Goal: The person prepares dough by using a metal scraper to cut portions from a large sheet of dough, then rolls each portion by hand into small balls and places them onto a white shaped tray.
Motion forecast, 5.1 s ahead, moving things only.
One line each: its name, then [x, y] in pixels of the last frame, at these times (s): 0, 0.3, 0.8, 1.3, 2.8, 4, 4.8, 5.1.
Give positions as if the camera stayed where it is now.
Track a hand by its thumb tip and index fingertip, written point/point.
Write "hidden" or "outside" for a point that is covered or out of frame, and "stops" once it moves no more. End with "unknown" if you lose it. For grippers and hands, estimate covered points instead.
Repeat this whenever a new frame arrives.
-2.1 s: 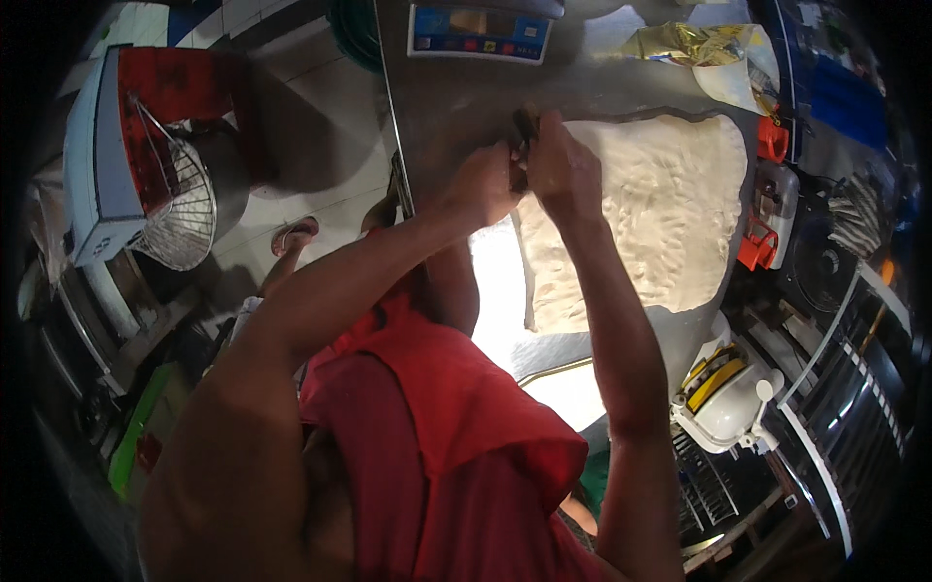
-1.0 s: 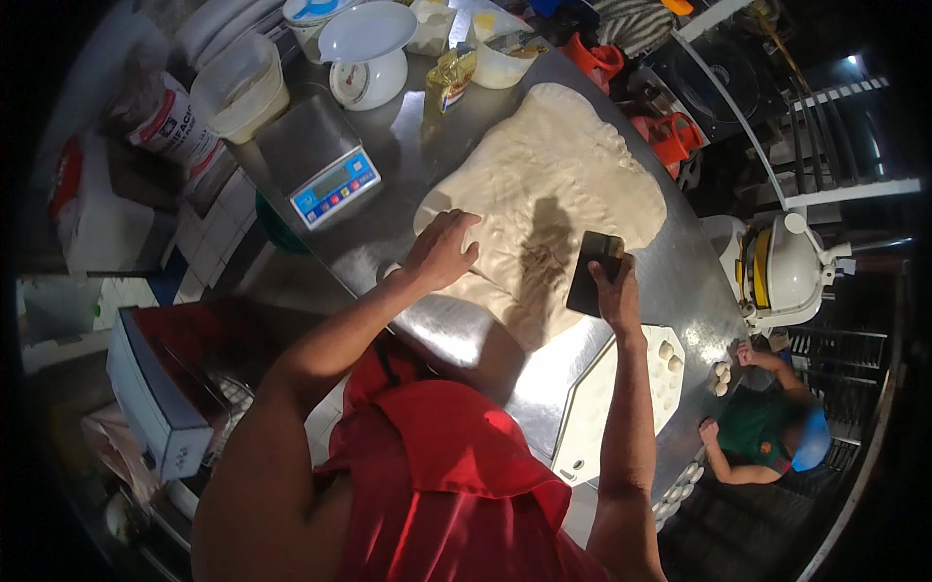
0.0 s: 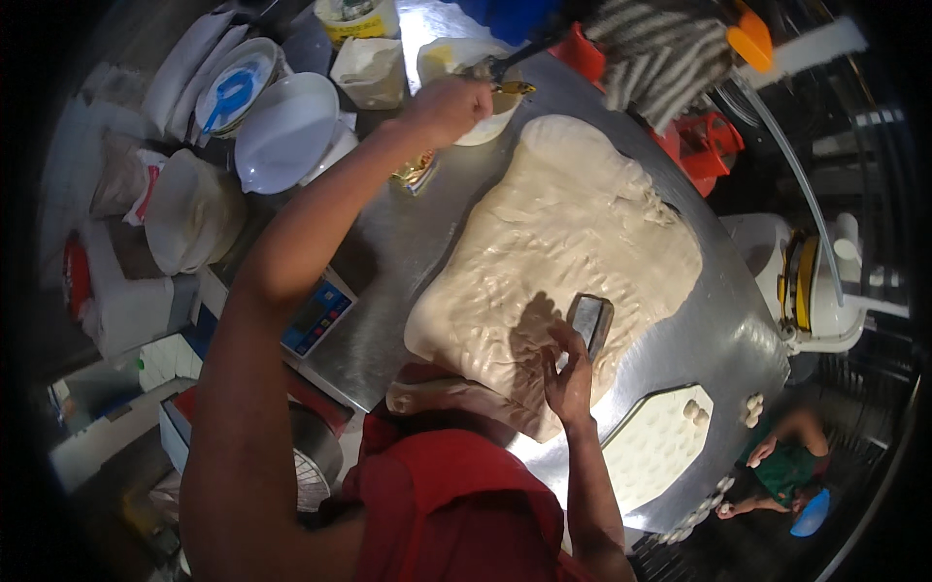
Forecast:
long dough strip: [454, 397] [454, 397] [454, 397] [454, 397] [454, 397] [454, 397] [486, 391] [489, 392]
left hand: [488, 113]/[488, 107] [567, 272]/[574, 250] [590, 323]/[595, 300] [433, 105]/[420, 101] [581, 192]/[593, 155] [530, 316]/[548, 281] [468, 384]/[462, 358] [463, 376]/[463, 354]
right hand: [550, 348]/[558, 324] [597, 281]/[598, 256] [647, 287]/[628, 258] [588, 303]/[585, 276] [582, 191]/[611, 160] [478, 380]/[534, 340] [510, 409]/[523, 399] [495, 418]/[507, 403]

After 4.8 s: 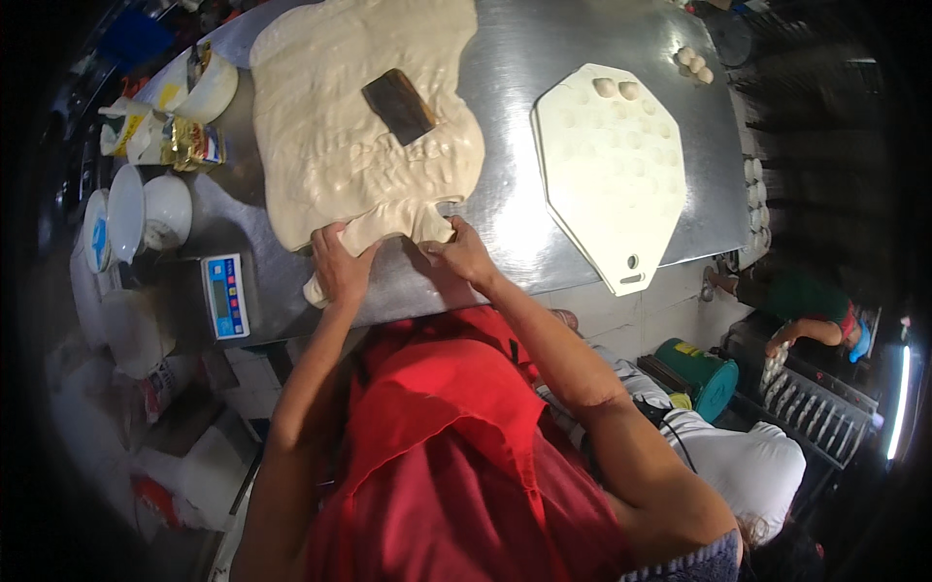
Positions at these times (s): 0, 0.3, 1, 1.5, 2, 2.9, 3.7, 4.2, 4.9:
white octagonal tray: [612, 172] [612, 172] [612, 172] [612, 172] [612, 172] [612, 172] [614, 179] [628, 192] [628, 192]
long dough strip: [379, 226] [380, 223] [428, 243] [409, 229] [428, 254] [438, 247] [445, 249] [433, 251] [396, 225]
left hand: [377, 240]/[344, 221] [364, 236]/[344, 218] [415, 286]/[406, 243] [452, 222]/[440, 200] [473, 253]/[463, 224] [477, 242]/[475, 223] [550, 152]/[538, 155] [519, 243]/[510, 225] [363, 172]/[401, 164]
right hand: [424, 227]/[438, 212] [410, 241]/[419, 224] [502, 256]/[500, 214] [466, 208]/[475, 197] [484, 259]/[501, 221] [548, 253]/[560, 234] [675, 190]/[678, 198] [619, 214]/[617, 212] [438, 250]/[431, 225]

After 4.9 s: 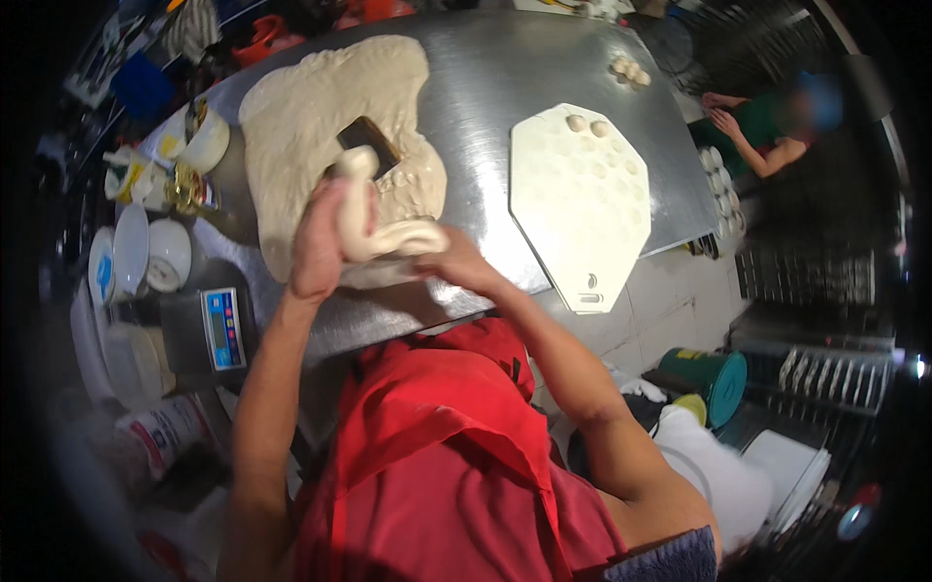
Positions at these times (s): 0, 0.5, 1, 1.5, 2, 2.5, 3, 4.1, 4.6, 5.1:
long dough strip: [371, 237] [513, 237] [500, 254] [490, 254] [510, 241] [497, 249] [489, 256] [491, 253] stops
small dough ball: hidden hidden [570, 174] [562, 132] stops
small dough ball: hidden hidden hidden hidden hidden [536, 196] [534, 149] [544, 143] stops
small dough ball: hidden hidden hidden hidden hidden hidden hidden hidden [575, 199] [585, 173]
left hand: [339, 182]/[369, 177] [529, 193]/[519, 160] [548, 213]/[534, 205] [500, 190]/[493, 167] [540, 190]/[534, 183] [527, 188]/[520, 183] [505, 187]/[497, 165] [522, 195]/[518, 167] [562, 210]/[548, 211] [538, 198]/[530, 189]
right hand: [413, 264]/[406, 246] [535, 191]/[530, 175] [548, 167]/[555, 182] [561, 143]/[562, 131] [548, 167]/[550, 165] [523, 185]/[526, 185] [532, 155]/[532, 148] [563, 153]/[566, 144] [558, 187]/[566, 196] [571, 179]/[573, 172]

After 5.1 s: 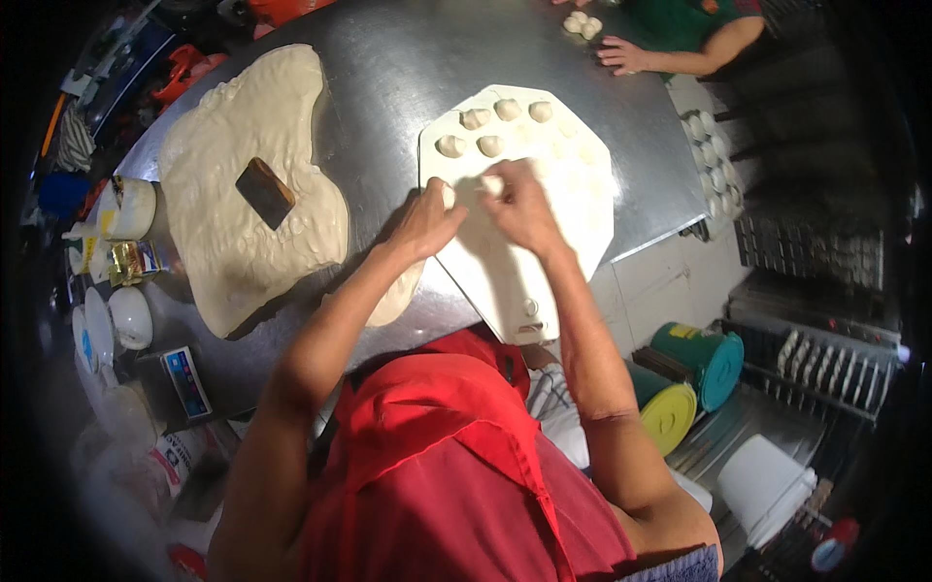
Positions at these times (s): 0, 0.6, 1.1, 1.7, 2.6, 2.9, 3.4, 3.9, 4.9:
long dough strip: [402, 288] [390, 300] [381, 319] [389, 286] [355, 298] [368, 287] [387, 273] [355, 306] [374, 279]
small dough ball: [491, 185] [520, 134] stops
small dough ball: hidden [451, 221] [462, 239] [484, 180] [561, 128] stops
small dough ball: hidden hidden hidden hidden [439, 246] [346, 289] [428, 186] [440, 181] [440, 181]
small dough ball: hidden hidden hidden hidden hidden hidden hidden [452, 226] [469, 188]
left hand: [450, 213]/[443, 200] [445, 232]/[444, 205] [451, 263]/[445, 269] [448, 220]/[449, 201] [434, 262]/[430, 251] [397, 230]/[396, 222] [401, 247]/[388, 206] [437, 262]/[431, 249] [408, 262]/[397, 221]
right hand: [477, 191]/[483, 178] [448, 222]/[449, 211] [437, 236]/[465, 237] [459, 203]/[468, 180] [428, 231]/[452, 226] [346, 261]/[356, 251] [423, 199]/[428, 179] [416, 223]/[445, 227] [446, 205]/[456, 185]

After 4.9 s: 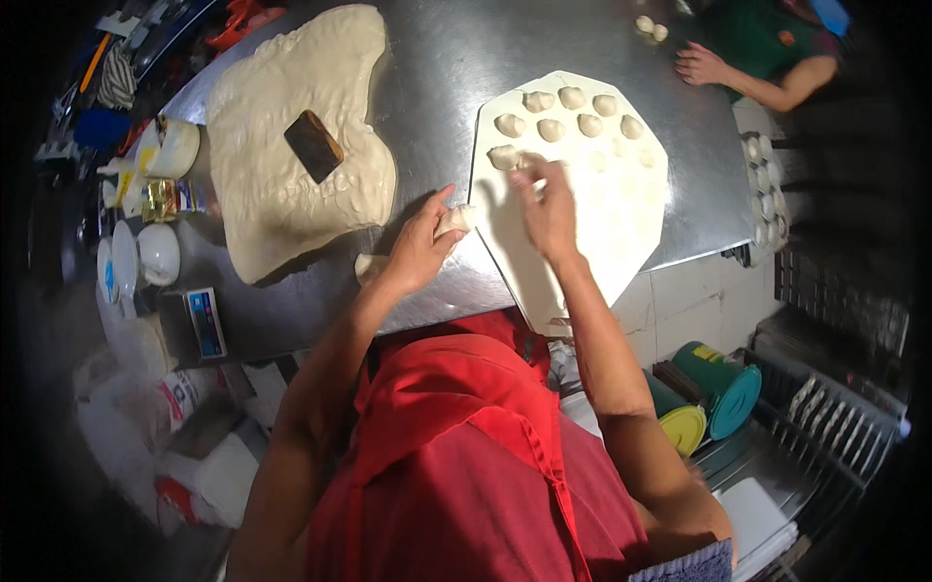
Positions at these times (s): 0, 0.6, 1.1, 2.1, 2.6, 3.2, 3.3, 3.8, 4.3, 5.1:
long dough strip: [419, 244] [391, 281] [415, 247] [433, 258] [468, 249] [433, 274] [435, 270] [447, 254] stops
small dough ball: hidden [485, 249] [562, 169] [569, 152] stops
small dough ball: hidden hidden hidden [510, 222] [565, 184] stops
small dough ball: hidden hidden hidden hidden hidden [504, 245] [521, 244] [596, 174] [596, 157] [596, 157]
small dough ball: hidden hidden hidden hidden hidden hidden hidden hidden [463, 224] [552, 214]
left hand: [457, 233]/[452, 190] [473, 277]/[466, 264] [458, 231]/[463, 205] [507, 236]/[499, 224] [484, 223]/[488, 185] [485, 261]/[483, 251] [489, 265]/[487, 252] [478, 227]/[480, 200] [459, 235]/[458, 201] [478, 204]/[478, 190]
right hand: [505, 182]/[518, 164] [452, 236]/[480, 249] [559, 174]/[567, 161] [493, 219]/[509, 225] [557, 190]/[569, 174] [480, 236]/[509, 234] [489, 229]/[511, 234] [585, 178]/[596, 166] [466, 224]/[474, 206] [539, 228]/[541, 210]

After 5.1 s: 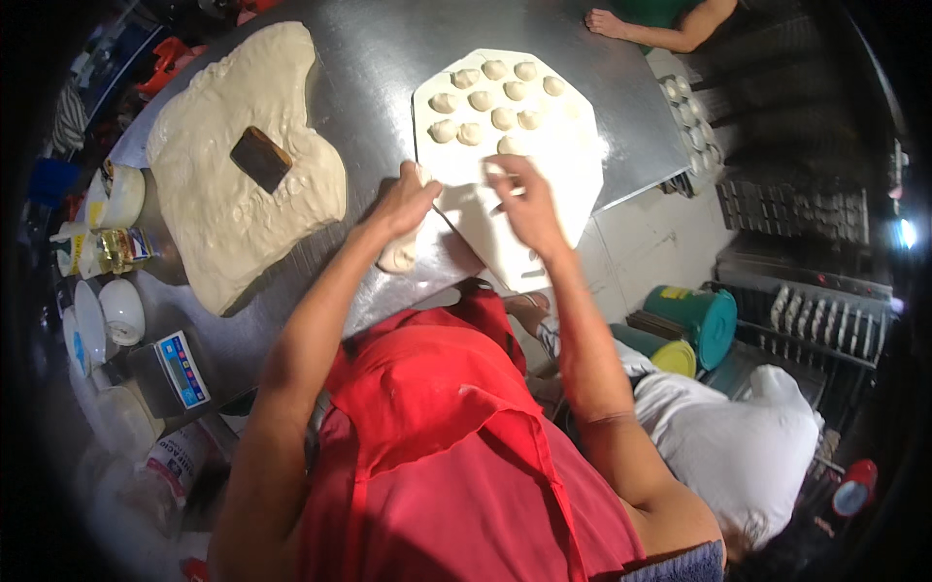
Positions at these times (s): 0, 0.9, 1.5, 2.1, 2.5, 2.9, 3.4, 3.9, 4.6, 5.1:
long dough strip: [403, 240] [400, 249] [412, 241] [422, 234] [431, 224] [402, 242] [385, 234] [384, 193] [399, 234] [377, 280]
small dough ball: [495, 172] [530, 149] stops
small dough ball: hidden [415, 200] [395, 228] [541, 103] stops
small dough ball: hidden hidden hidden hidden hidden [431, 216] [554, 134] [561, 136] stops
left hand: [423, 183]/[419, 173] [409, 228]/[412, 224] [430, 213]/[429, 195] [427, 228]/[418, 193] [438, 226]/[431, 232] [431, 197]/[426, 190] [412, 245]/[408, 213] [382, 156]/[351, 127] [388, 248]/[400, 230] [401, 273]/[395, 266]
right hand: [487, 184]/[484, 168] [412, 202]/[413, 189] [392, 209]/[400, 203] [492, 141]/[494, 137] [435, 194]/[444, 195] [410, 208]/[429, 208] [550, 143]/[563, 128] [551, 173]/[551, 164] [417, 243]/[424, 225] [371, 252]/[413, 250]

